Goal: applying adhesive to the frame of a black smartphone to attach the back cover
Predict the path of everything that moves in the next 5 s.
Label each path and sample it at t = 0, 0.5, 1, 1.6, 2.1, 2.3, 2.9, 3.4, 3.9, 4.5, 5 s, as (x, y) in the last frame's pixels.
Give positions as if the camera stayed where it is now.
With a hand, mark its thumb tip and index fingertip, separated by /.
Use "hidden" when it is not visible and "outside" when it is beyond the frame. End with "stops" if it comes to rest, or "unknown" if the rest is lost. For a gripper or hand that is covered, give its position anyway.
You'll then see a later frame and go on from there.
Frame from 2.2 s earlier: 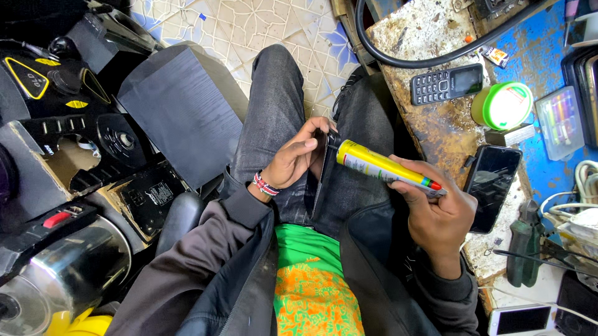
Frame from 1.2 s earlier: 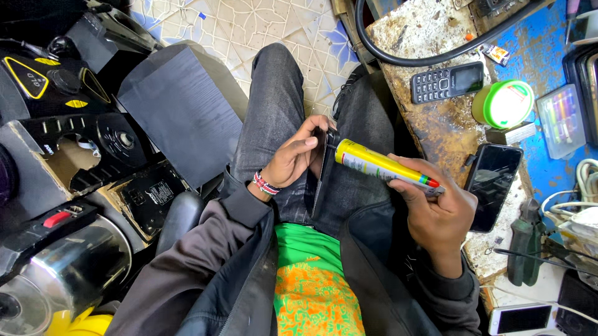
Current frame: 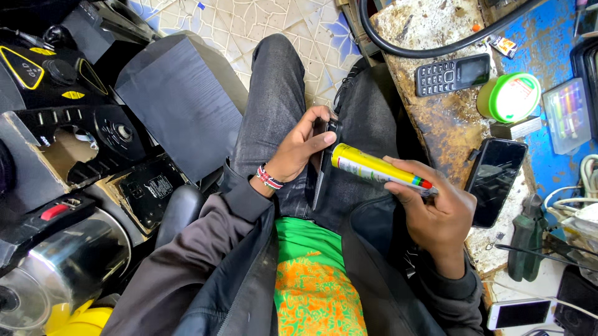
black smartphone: (321, 165) (321, 164) (321, 162) (322, 159) (322, 158) (322, 156) (320, 154) (321, 152) (320, 151) stops
yellow adhesive tube: (379, 169) (375, 171) (374, 170) (370, 174) (367, 186) (367, 188) (367, 190) (367, 198) (366, 204) stops
left hand: (330, 137)/(326, 121) (331, 131)/(324, 117) (330, 128)/(324, 115) (329, 126)/(323, 115) (327, 122)/(321, 113) (326, 119)/(321, 110) (324, 117)/(319, 109) (324, 115)/(320, 107) (323, 113)/(319, 106) (322, 112)/(318, 105) (319, 109)/(314, 105)
right hand: (388, 180)/(400, 163) (385, 180)/(394, 165) (384, 180)/(393, 164) (380, 184)/(387, 167) (377, 195)/(382, 175) (376, 198)/(380, 177) (375, 198)/(379, 180) (376, 207)/(378, 183) (377, 214)/(378, 190) (378, 218)/(379, 195) (381, 215)/(382, 191)

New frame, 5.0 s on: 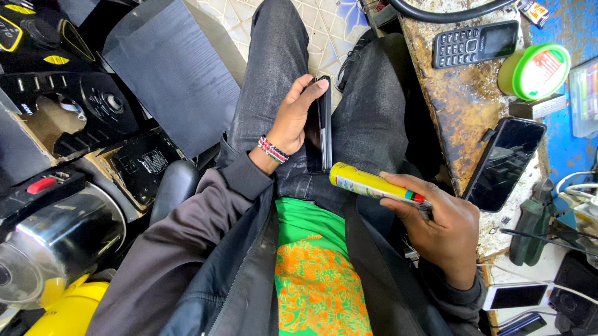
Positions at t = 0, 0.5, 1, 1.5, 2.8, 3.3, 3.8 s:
black smartphone: (320, 124) (321, 124) (321, 123) (321, 123) (328, 141) (338, 147) (335, 168)
yellow adhesive tube: (376, 186) (375, 185) (374, 185) (380, 185) (437, 142) (475, 158) (488, 197)
left hand: (323, 83)/(318, 79) (324, 82)/(317, 80) (326, 81)/(317, 80) (328, 80)/(319, 79) (345, 120)/(340, 97) (354, 168)/(351, 125) (324, 210)/(359, 136)
right hand: (386, 199)/(390, 174) (388, 197)/(391, 175) (385, 197)/(386, 175) (390, 197)/(394, 175) (467, 153)/(457, 140) (501, 170)/(505, 156) (510, 219)/(524, 183)

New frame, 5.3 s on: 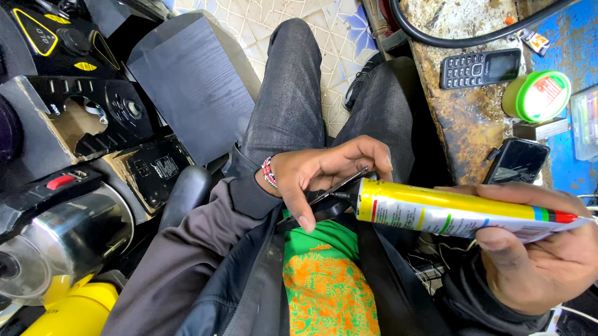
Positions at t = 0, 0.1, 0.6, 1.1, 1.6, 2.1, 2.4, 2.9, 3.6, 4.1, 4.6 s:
black smartphone: (329, 202) (329, 202) (328, 202) (329, 202) (329, 202) (331, 200) (329, 201) (332, 202) (331, 206) (351, 174) (339, 142)
yellow adhesive tube: (462, 212) (462, 212) (462, 214) (462, 217) (467, 215) (499, 207) (499, 205) (495, 207) (502, 209) (536, 192) (444, 154)
left hand: (305, 228)/(383, 171) (306, 228)/(383, 171) (308, 229)/(386, 171) (310, 228)/(386, 171) (309, 229)/(386, 173) (308, 229)/(383, 175) (295, 230)/(380, 177) (291, 232)/(383, 170) (290, 230)/(388, 163) (343, 202)/(385, 130) (359, 121)/(346, 79)
right hand: (486, 229)/(496, 193) (487, 228)/(497, 193) (484, 230)/(486, 196) (487, 233)/(488, 198) (489, 229)/(493, 194) (568, 243)/(549, 194) (553, 230)/(544, 188) (528, 223)/(530, 188) (548, 229)/(547, 192) (592, 209)/(564, 183) (444, 180)/(433, 153)

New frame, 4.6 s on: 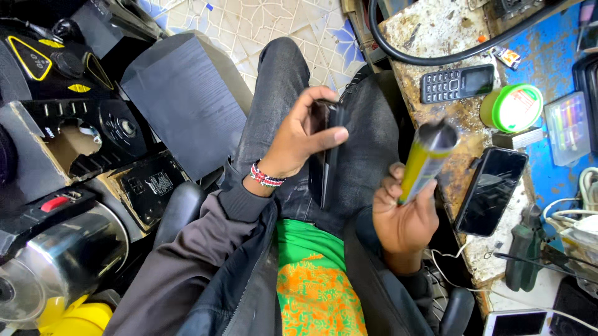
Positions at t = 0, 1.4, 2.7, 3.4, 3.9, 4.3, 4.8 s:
black smartphone: (325, 154) (342, 137) (361, 168) (342, 189) (344, 189) (344, 190) (349, 192)
yellow adhesive tube: (425, 163) (376, 177) (410, 185) (386, 193) (380, 168) (380, 168) (389, 171)
left hand: (342, 134)/(330, 95) (358, 163)/(347, 98) (366, 134)/(352, 112) (349, 162)/(341, 146) (342, 157)/(339, 146) (345, 157)/(345, 143) (333, 153)/(350, 150)
right hand: (426, 189)/(415, 163) (337, 197)/(362, 126) (365, 215)/(355, 155) (353, 205)/(356, 169) (354, 184)/(360, 142) (355, 186)/(358, 154) (363, 184)/(367, 155)

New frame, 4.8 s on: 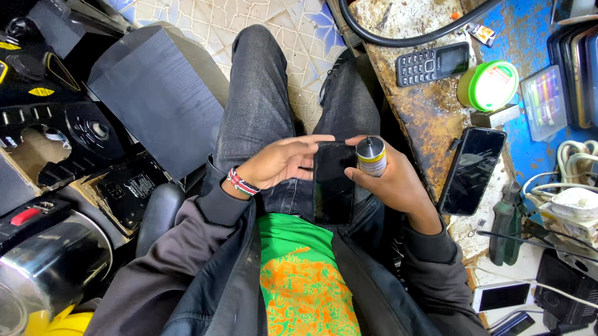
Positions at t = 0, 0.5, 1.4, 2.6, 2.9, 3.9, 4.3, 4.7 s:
black smartphone: (334, 183) (337, 190) (325, 170) (321, 159) (330, 159) (327, 152) (328, 152) (316, 141)
yellow adhesive tube: (372, 159) (373, 156) (377, 152) (382, 145) (381, 140) (392, 151) (393, 153) (388, 162)
left hand: (315, 144)/(332, 139) (319, 165)/(333, 166) (313, 150)/(337, 150) (322, 156)/(335, 142) (330, 174)/(337, 138) (339, 183)/(324, 120) (339, 184)/(324, 121) (331, 170)/(306, 110)
right hand: (347, 174)/(349, 144) (349, 172)/(351, 145) (345, 163)/(354, 137) (350, 159)/(356, 133) (351, 156)/(355, 132) (349, 164)/(358, 135) (351, 162)/(358, 137) (372, 184)/(379, 143)

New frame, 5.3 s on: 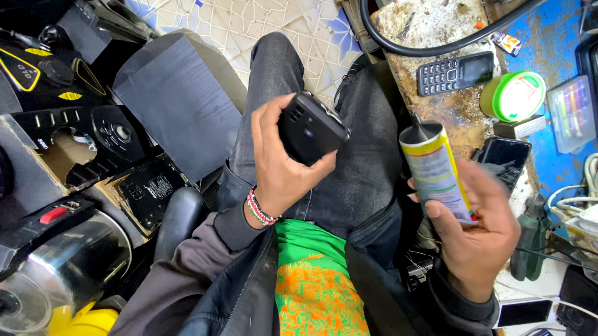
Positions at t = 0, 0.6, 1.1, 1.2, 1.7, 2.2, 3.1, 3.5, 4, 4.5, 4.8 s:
yellow adhesive tube: (436, 174) (412, 177) (409, 175) (409, 175) (410, 178) (410, 177) (410, 176) (408, 178) (402, 180) stops
right hand: (428, 201)/(460, 165) (413, 201)/(440, 180) (410, 198)/(433, 179) (409, 198)/(432, 177) (411, 200)/(434, 177) (412, 197)/(436, 178) (410, 196)/(434, 177) (407, 195)/(428, 176) (402, 196)/(422, 177) stops

